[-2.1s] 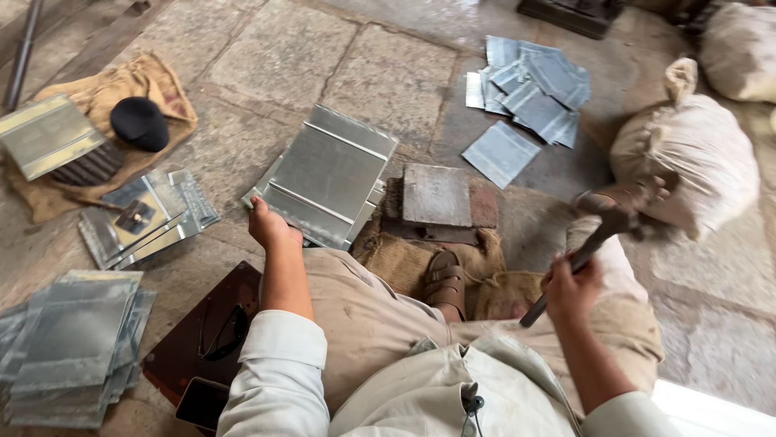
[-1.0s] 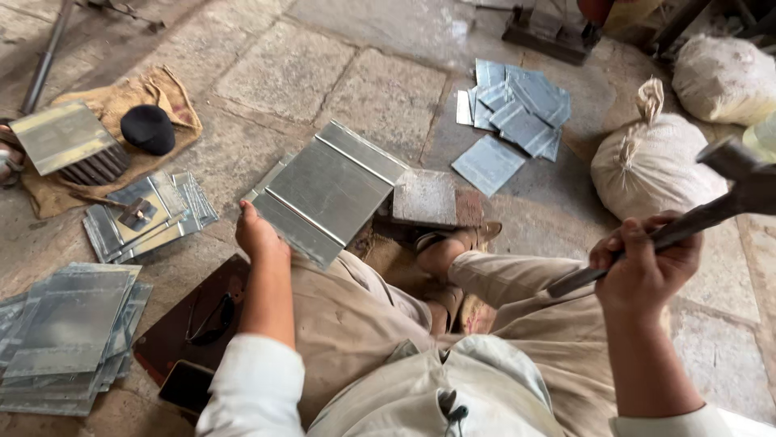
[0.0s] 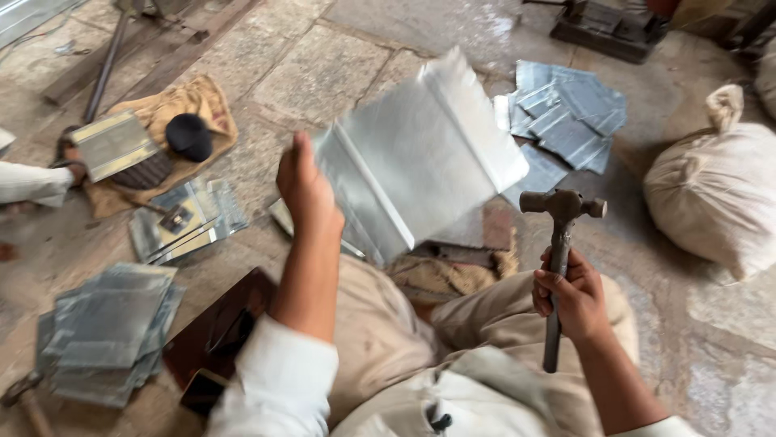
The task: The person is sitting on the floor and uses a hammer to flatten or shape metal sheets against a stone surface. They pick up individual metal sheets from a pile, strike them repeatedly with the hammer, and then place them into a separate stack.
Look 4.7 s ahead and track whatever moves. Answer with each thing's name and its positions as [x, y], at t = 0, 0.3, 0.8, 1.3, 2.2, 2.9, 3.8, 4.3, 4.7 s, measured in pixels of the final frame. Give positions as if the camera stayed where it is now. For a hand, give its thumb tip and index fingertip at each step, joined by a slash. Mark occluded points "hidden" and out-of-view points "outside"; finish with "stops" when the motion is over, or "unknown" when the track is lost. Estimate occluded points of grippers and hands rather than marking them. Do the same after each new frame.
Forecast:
ribbed metal sheet: [416, 158] [350, 119] [380, 219] [392, 222] [405, 224] [395, 220] [391, 210] stops
hammer: [559, 252] [595, 258] [518, 271] [510, 272] [509, 279] [481, 259] [515, 188] [446, 240] [539, 240]
left hand: [291, 139]/[303, 142] [229, 96]/[239, 98] [309, 185]/[318, 198] [340, 192]/[346, 204] [390, 240]/[350, 234] [365, 228]/[356, 226] [374, 217]/[348, 220] stops
right hand: [542, 275]/[546, 262] [568, 274]/[576, 263] [519, 259]/[514, 274] [505, 261]/[506, 277] [498, 273]/[503, 280] [470, 253]/[477, 257] [501, 212]/[496, 213] [451, 252]/[453, 265] [487, 236]/[481, 223]

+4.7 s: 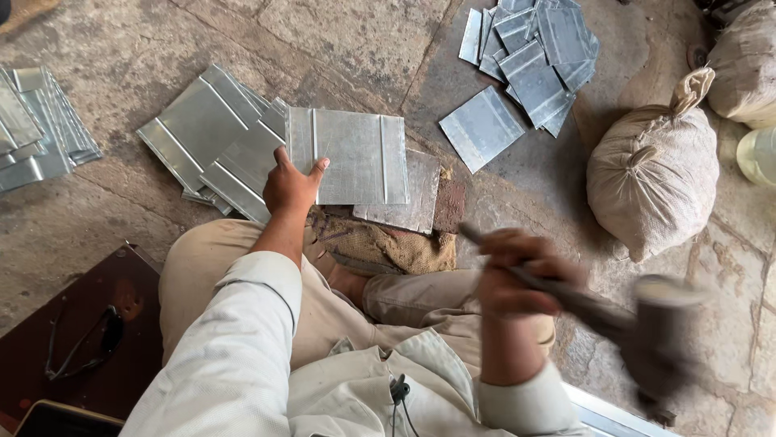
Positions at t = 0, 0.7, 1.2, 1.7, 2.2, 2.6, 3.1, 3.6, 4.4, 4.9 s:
hammer: [588, 311] [530, 273] [627, 220] [521, 184] [434, 207] [560, 238] [406, 222] [409, 225] [482, 251] [638, 283]
right hand: [517, 279]/[505, 251] [492, 259]/[478, 241] [568, 243]/[539, 229] [508, 213]/[489, 225] [442, 219]/[436, 234] [530, 249]/[496, 247] [413, 231]/[411, 242] [412, 234]/[407, 248] [448, 230]/[442, 229] [568, 272]/[548, 245]

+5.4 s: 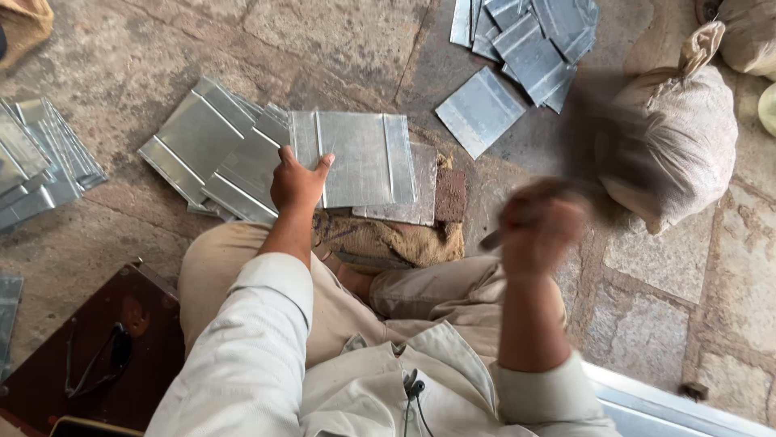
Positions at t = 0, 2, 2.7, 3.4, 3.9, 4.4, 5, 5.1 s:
ribbed metal sheet: [352, 159] [353, 174] stops
hammer: [564, 188] [618, 194] [637, 198] [654, 221] [491, 160] [417, 199] [408, 208] [423, 195]
left hand: [333, 161]/[291, 158] [333, 170]/[290, 163] [332, 171]/[290, 164] stops
right hand: [548, 207]/[533, 199] [560, 220]/[546, 212] [583, 225]/[548, 214] [581, 230]/[534, 227] [482, 186]/[466, 198] [420, 207]/[424, 220] [421, 218]/[421, 219] [428, 205]/[428, 215]

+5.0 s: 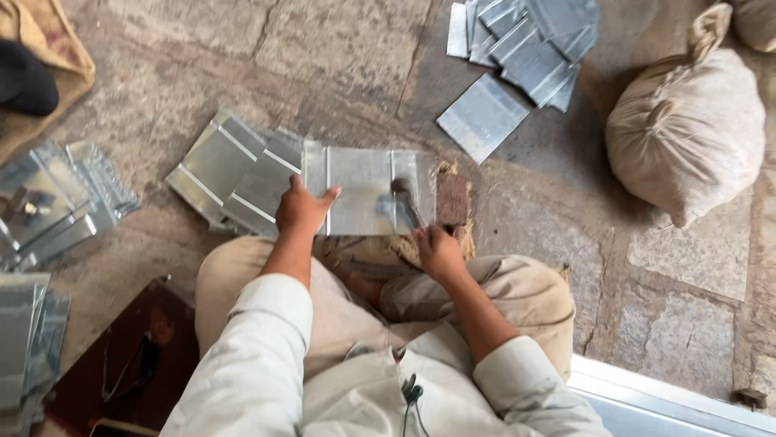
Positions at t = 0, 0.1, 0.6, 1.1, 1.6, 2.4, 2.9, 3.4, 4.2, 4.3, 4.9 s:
hammer: [416, 215] [429, 201] [462, 222] [624, 206] [481, 159] [573, 153] [450, 157] [413, 202] [434, 171] [476, 137] [435, 170]
right hand: [428, 224]/[430, 225] [435, 210]/[437, 220] [450, 221]/[445, 225] [571, 231]/[537, 202] [479, 181]/[471, 197] [539, 189]/[511, 189] [457, 179]/[448, 196] [428, 202]/[425, 215] [437, 190]/[439, 203] [476, 170]/[471, 178] [446, 187]/[444, 201]

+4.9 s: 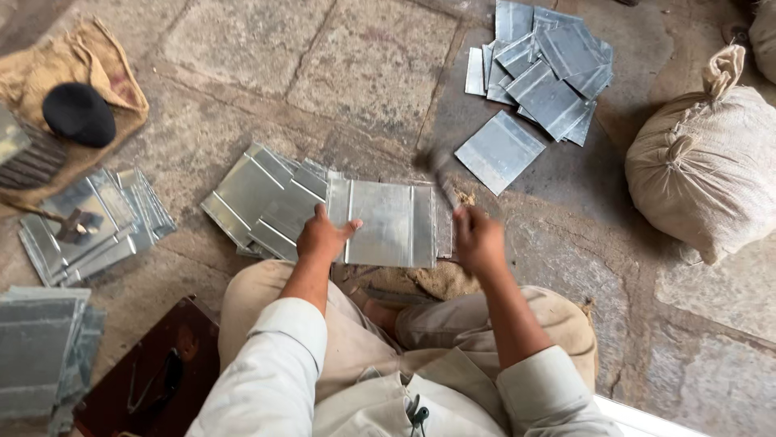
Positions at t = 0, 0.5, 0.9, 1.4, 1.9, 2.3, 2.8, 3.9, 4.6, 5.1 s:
ribbed metal sheet: [380, 222] [379, 223] [379, 224] [378, 222] [380, 223] [382, 224] [381, 224] [376, 236] [359, 223] [353, 220]
hammer: [450, 194] [432, 219] [607, 180] [496, 150] [437, 203] [530, 175] [449, 191] [466, 229] [489, 191] [448, 185]
left hand: [361, 222]/[320, 207] [360, 223]/[320, 210] [360, 224]/[320, 210] [359, 223]/[320, 211] [360, 224]/[323, 208] [363, 224]/[324, 206] [361, 226]/[324, 211] [337, 247]/[324, 243] [319, 227]/[307, 219] [314, 222]/[306, 213]
right hand: [460, 210]/[459, 224] [449, 217]/[444, 234] [557, 213]/[535, 199] [494, 181]/[485, 194] [443, 210]/[445, 224] [498, 199]/[485, 198] [452, 208]/[447, 213] [462, 245]/[468, 248] [485, 225]/[484, 229] [448, 210]/[448, 215]

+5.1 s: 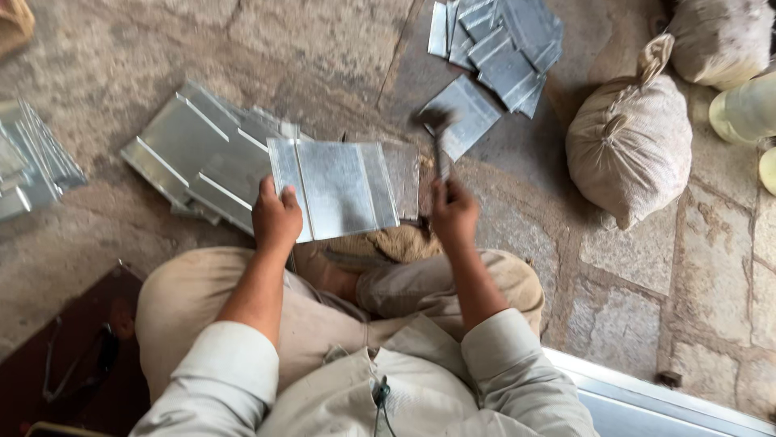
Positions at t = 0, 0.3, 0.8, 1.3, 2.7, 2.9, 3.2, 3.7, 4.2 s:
hammer: [439, 160] [449, 177] [443, 185] [436, 189] [427, 197] [429, 183] [419, 200] [423, 198] [430, 191]
right hand: [438, 187]/[436, 191] [442, 194]/[441, 192] [437, 200]/[434, 200] [428, 207]/[430, 208] [425, 213]/[434, 198] [432, 203]/[436, 197] [426, 214]/[435, 201] [426, 215]/[435, 202] [432, 215]/[436, 208]

